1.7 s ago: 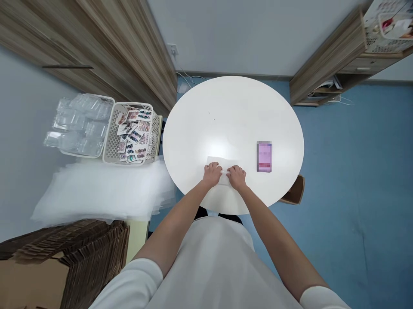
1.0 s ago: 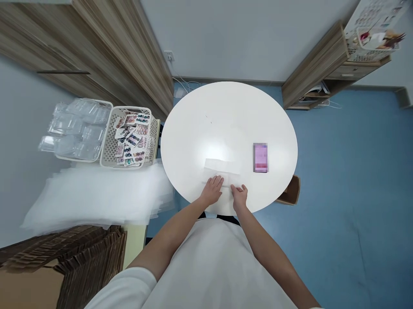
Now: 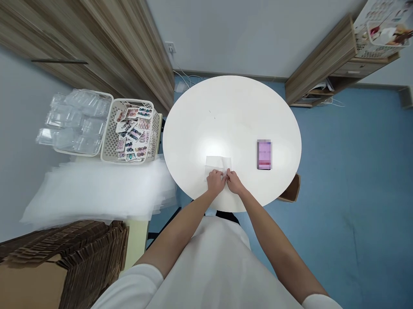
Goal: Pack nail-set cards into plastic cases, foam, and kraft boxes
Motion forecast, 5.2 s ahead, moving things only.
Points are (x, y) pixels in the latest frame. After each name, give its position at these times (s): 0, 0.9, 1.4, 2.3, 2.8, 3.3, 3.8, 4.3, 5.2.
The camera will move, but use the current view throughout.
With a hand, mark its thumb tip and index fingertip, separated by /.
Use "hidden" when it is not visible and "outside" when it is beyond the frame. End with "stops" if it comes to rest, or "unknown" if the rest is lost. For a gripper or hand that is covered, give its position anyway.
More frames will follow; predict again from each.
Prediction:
white foam-wrapped nail-set case: (219, 168) (218, 170) (219, 171) (225, 171) (224, 179) (224, 181) (225, 179) (224, 173) (222, 171)
left hand: (224, 176)/(223, 176) (210, 178)/(198, 175) (216, 177)/(212, 171) (219, 195)/(225, 175) (217, 191)/(224, 182) (216, 194)/(224, 186) (221, 186)/(223, 180) (220, 176)/(218, 171) (217, 175)/(216, 172)
right hand: (227, 179)/(225, 169) (229, 178)/(227, 171) (229, 179)/(227, 171) (227, 178)/(231, 173) (230, 186)/(230, 182) (230, 194)/(225, 184) (227, 187)/(225, 181) (228, 175)/(231, 168) (227, 176)/(227, 173)

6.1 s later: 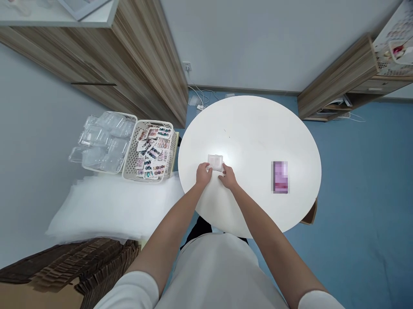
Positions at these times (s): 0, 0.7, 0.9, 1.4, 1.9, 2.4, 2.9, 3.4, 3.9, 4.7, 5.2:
brown kraft mailer box: (37, 297) (37, 297) (37, 297) (37, 297) (61, 296) (60, 295) (45, 303) (24, 297) (173, 220) (250, 195) (249, 186)
left hand: (211, 169)/(209, 165) (210, 198)/(205, 192) (206, 218)/(201, 210) (115, 293)/(112, 283) outside outside outside outside (131, 264)/(128, 238) (231, 208)/(229, 191) (238, 201)/(221, 188)
right hand: (220, 176)/(224, 164) (239, 194)/(236, 187) (231, 207)/(228, 200) (140, 261)/(138, 247) (60, 291)/(56, 286) (45, 300)/(41, 294) outside outside/(9, 304) (212, 249)/(215, 242) (281, 221)/(274, 199) (268, 194)/(275, 183)

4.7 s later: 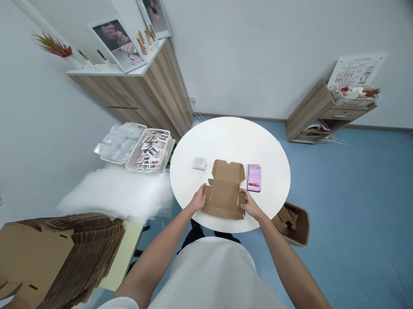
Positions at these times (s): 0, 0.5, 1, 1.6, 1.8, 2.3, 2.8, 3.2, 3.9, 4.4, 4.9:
left hand: (205, 197)/(205, 184) (212, 193)/(201, 184) (205, 201)/(202, 197) (203, 198)/(199, 195) (202, 198)/(192, 186) (203, 198)/(197, 188) stops
right hand: (243, 207)/(239, 190) (239, 189)/(246, 181) (230, 187)/(234, 185) (231, 192)/(234, 189) (231, 191)/(234, 190) (232, 188)/(233, 188) (229, 192)/(236, 185) (228, 196)/(230, 187) (219, 201)/(228, 189) (216, 216)/(223, 191) (215, 216)/(223, 192)

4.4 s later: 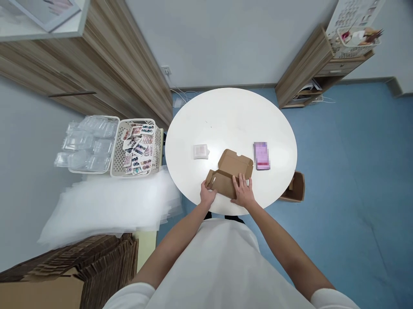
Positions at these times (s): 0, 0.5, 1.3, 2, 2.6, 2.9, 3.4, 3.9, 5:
left hand: (215, 189)/(204, 181) (210, 187)/(205, 181) (215, 183)/(214, 178) (212, 187)/(211, 185) (222, 205)/(223, 181) (222, 199)/(225, 176) (222, 198)/(223, 175) (223, 197)/(223, 174) (209, 186)/(207, 181)

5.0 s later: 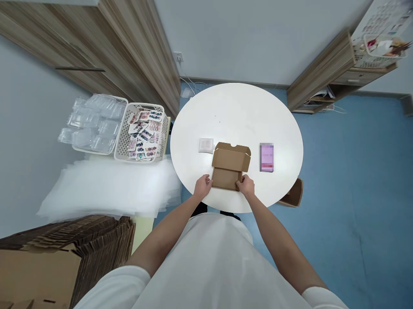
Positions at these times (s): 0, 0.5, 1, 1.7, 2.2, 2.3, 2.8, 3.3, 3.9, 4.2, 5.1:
white foam-wrapped nail-set case: (206, 145) (206, 145) (206, 145) (200, 148) (204, 172) (215, 177) (237, 176) (243, 176) (241, 188) stops
left hand: (211, 181)/(210, 176) (215, 177)/(216, 174) (199, 156)/(194, 150) (199, 155)/(196, 148) (203, 173)/(201, 167) (213, 177)/(211, 171) (226, 175)/(226, 170) (225, 177)/(224, 171) (218, 177)/(216, 171) (220, 178)/(215, 171) (215, 168)/(216, 166)
right hand: (239, 182)/(241, 181) (241, 178)/(244, 176) (219, 185)/(218, 175) (204, 152)/(209, 152) (213, 177)/(216, 175) (223, 181)/(224, 178) (237, 178)/(238, 176) (237, 179)/(236, 176) (243, 183)/(243, 178) (240, 182)/(241, 180) (248, 170)/(248, 167)

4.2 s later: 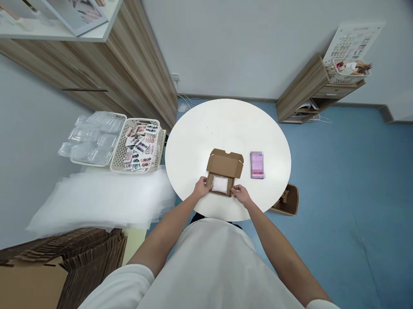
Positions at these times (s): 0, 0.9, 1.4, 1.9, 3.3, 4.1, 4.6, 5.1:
white foam-wrapped nail-set case: (220, 185) (220, 185) (220, 185) (222, 203) (239, 218) (243, 224) (245, 234) (236, 240)
brown kraft mailer box: (223, 173) (222, 181) (223, 189) (224, 191) (230, 184) (231, 185) (230, 187) (230, 188)
left hand: (212, 186)/(208, 180) (208, 176)/(208, 174) (206, 191)/(211, 179) (212, 191)/(211, 179) (216, 188)/(214, 174) (220, 195)/(215, 172) (219, 205)/(211, 170) (219, 210)/(215, 174)
right hand: (232, 189)/(233, 188) (238, 177)/(239, 175) (238, 193)/(236, 181) (234, 192)/(234, 182) (245, 183)/(247, 173) (247, 184)/(246, 173) (250, 200)/(246, 176) (246, 192)/(242, 180)

